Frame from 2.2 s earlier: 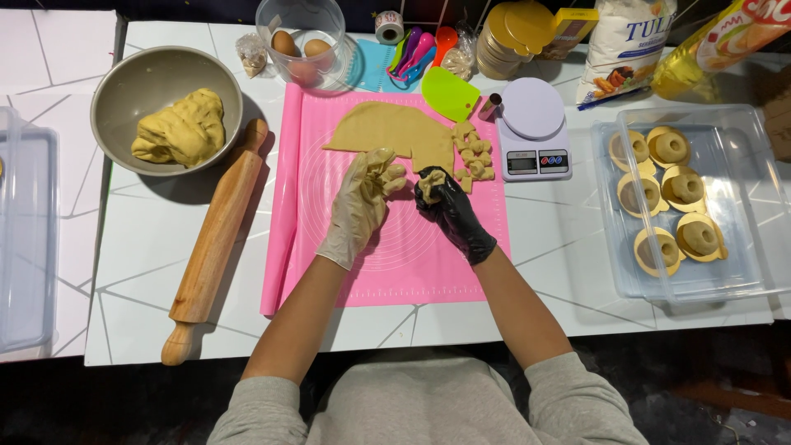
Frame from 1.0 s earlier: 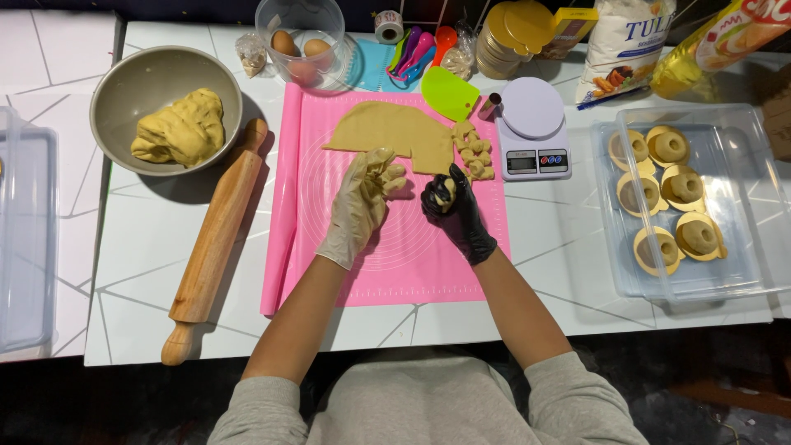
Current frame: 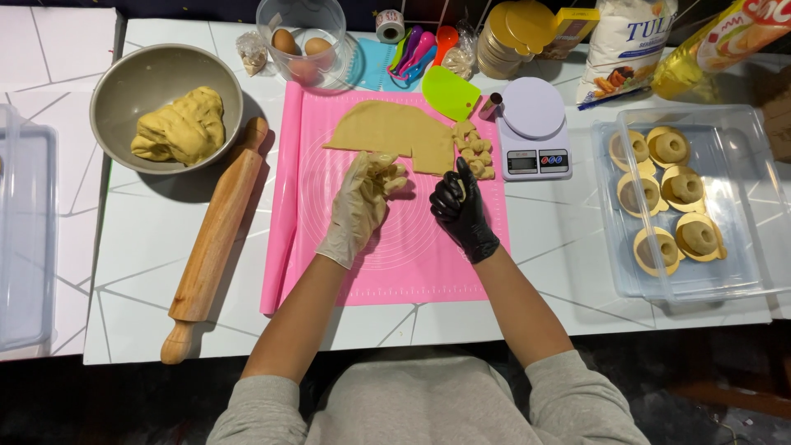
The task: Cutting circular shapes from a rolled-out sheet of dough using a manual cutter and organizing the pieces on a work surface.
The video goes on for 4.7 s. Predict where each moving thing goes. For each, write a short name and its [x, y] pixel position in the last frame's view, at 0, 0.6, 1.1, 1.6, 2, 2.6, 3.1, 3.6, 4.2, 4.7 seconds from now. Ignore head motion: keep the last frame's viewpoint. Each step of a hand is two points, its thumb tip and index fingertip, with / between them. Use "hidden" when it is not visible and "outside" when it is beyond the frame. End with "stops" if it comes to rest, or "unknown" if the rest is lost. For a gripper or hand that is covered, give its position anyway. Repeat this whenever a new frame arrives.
small ball of yellow dough: [459, 189] [446, 176] [439, 184] [430, 181] [441, 185] [447, 181] [442, 175] [425, 164] [355, 178] [358, 183]
left hand: [367, 156]/[393, 158] [362, 155]/[382, 153] [358, 155]/[378, 152] [358, 155]/[381, 150] [367, 156]/[390, 175] [358, 155]/[386, 173] [369, 157]/[394, 174] [355, 154]/[378, 157] [338, 153]/[356, 176] [341, 154]/[365, 166]
right hand: [457, 162]/[456, 192] [456, 146]/[428, 164] [443, 150]/[431, 179] [432, 163]/[422, 150] [438, 150]/[435, 178] [446, 151]/[435, 165] [446, 148]/[432, 156] [421, 165]/[426, 135] [421, 166]/[432, 159] [412, 170]/[423, 169]

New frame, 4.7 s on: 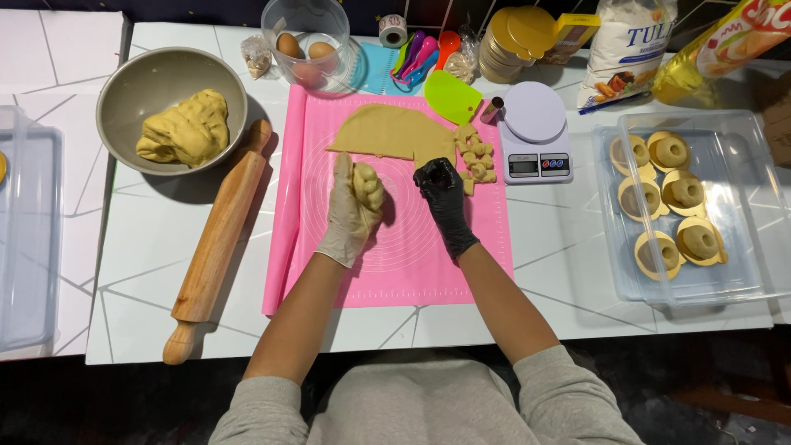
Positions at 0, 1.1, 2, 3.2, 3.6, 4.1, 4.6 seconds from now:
small ball of yellow dough: [361, 184] [358, 181] [354, 180] [444, 180] [436, 185] [434, 173] [445, 188]
left hand: [344, 155]/[367, 167] [342, 158]/[366, 159] [339, 156]/[354, 179] [365, 159]/[386, 169] [361, 160]/[384, 160] stops
right hand: [414, 172]/[426, 171] [405, 175]/[420, 166] [407, 175]/[418, 167] [449, 158]/[439, 156] [441, 152]/[434, 171] [446, 154]/[431, 141] [443, 154]/[425, 160]

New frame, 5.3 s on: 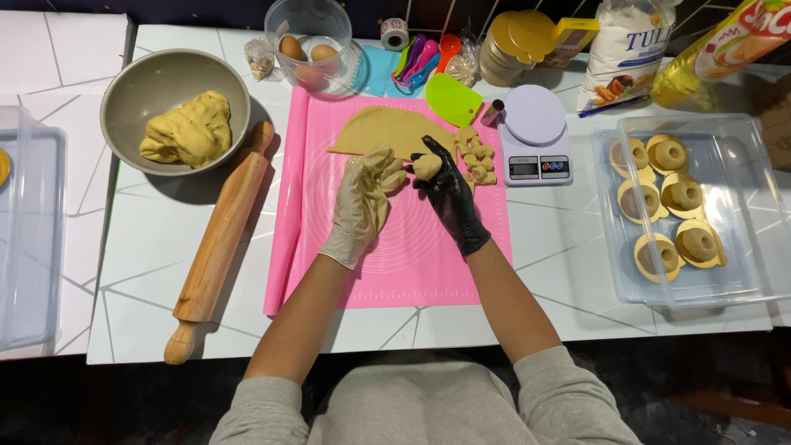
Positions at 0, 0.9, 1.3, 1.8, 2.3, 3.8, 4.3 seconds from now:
small ball of yellow dough: [426, 166] [359, 182] [366, 174] [364, 187] [358, 179] [430, 159] [438, 182]
left hand: [364, 158]/[387, 152] [349, 149]/[359, 181] [360, 156]/[377, 155] [354, 153]/[363, 179] [351, 152]/[361, 162] [359, 151]/[390, 159] [360, 152]/[393, 159]
right hand: [435, 172]/[424, 140] [424, 168]/[419, 167] [428, 165]/[418, 172] [428, 166]/[417, 178] [427, 165]/[416, 175] [434, 145]/[417, 132] [435, 146]/[435, 169]

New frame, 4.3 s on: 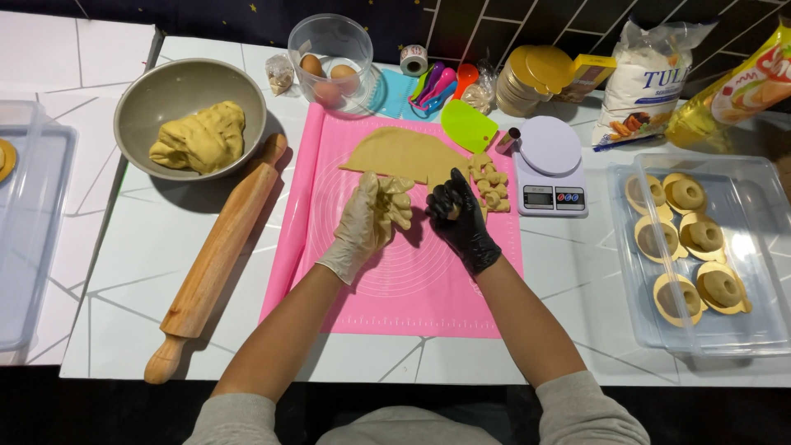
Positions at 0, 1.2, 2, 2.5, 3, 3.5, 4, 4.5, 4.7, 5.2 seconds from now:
small ball of yellow dough: [451, 210] [398, 189] [372, 197] [365, 200] [386, 190] [376, 201] [370, 203] [377, 196] [393, 189] [449, 188]
left hand: [375, 175]/[408, 183] [403, 185]/[407, 179] [354, 164]/[369, 199] [353, 167]/[374, 196] [373, 172]/[388, 182] [369, 170]/[384, 183] [365, 171]/[380, 180] [374, 172]/[387, 168] [379, 170]/[393, 162] [362, 168]/[389, 169]
right hand: [450, 174]/[450, 197] [396, 211]/[412, 172] [445, 185]/[433, 192] [445, 186]/[431, 190] [443, 186]/[430, 191] [443, 187]/[430, 191] [442, 186]/[429, 192] [435, 189]/[428, 191] [414, 192]/[418, 181] [460, 177]/[438, 168]

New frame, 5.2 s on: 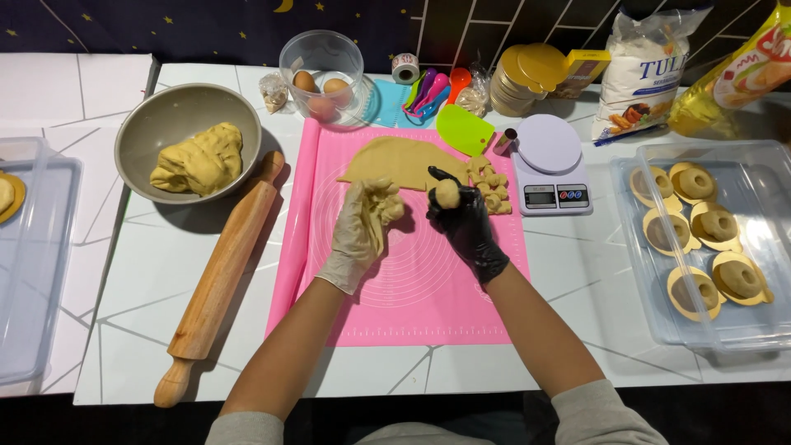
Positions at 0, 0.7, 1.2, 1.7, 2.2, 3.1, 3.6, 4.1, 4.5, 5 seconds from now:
small ball of yellow dough: [447, 194] [450, 207] [443, 196] [452, 207] [448, 209] [380, 201] [364, 208] [369, 211] [365, 216] [363, 205]
left hand: [358, 180]/[386, 179] [369, 182]/[388, 191] [359, 182]/[385, 175] [362, 184]/[393, 178] [362, 183]/[393, 177] [363, 179]/[385, 193] [352, 181]/[365, 200] [358, 183]/[373, 191] stops
right hand: [458, 183]/[435, 174] [456, 178]/[442, 189] [448, 182]/[432, 166] [453, 182]/[438, 179] [446, 185]/[437, 180] [407, 214]/[414, 189] [432, 197]/[433, 211] stops

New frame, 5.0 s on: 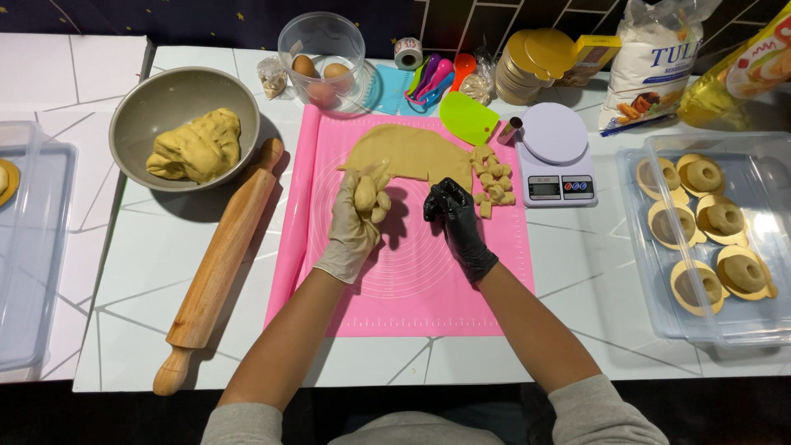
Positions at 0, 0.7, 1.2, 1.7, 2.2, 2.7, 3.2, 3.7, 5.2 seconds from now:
small ball of yellow dough: [365, 194] [378, 195] [451, 187] [466, 200] [459, 198] [452, 201] [448, 180] [455, 197] [370, 196]
left hand: [359, 169]/[373, 174] [367, 172]/[391, 173] [362, 174]/[397, 167] [364, 178]/[394, 177] [365, 176]/[397, 174] [361, 175]/[399, 172] [361, 176]/[398, 171] [360, 176]/[399, 172] [365, 171]/[380, 174]
right hand: [433, 186]/[433, 198] [429, 189]/[427, 198] [458, 176]/[438, 164] [476, 167]/[460, 194] [472, 164]/[456, 183] [459, 172]/[437, 161] [459, 168]/[429, 167] [462, 171]/[441, 172] [430, 186]/[422, 189]

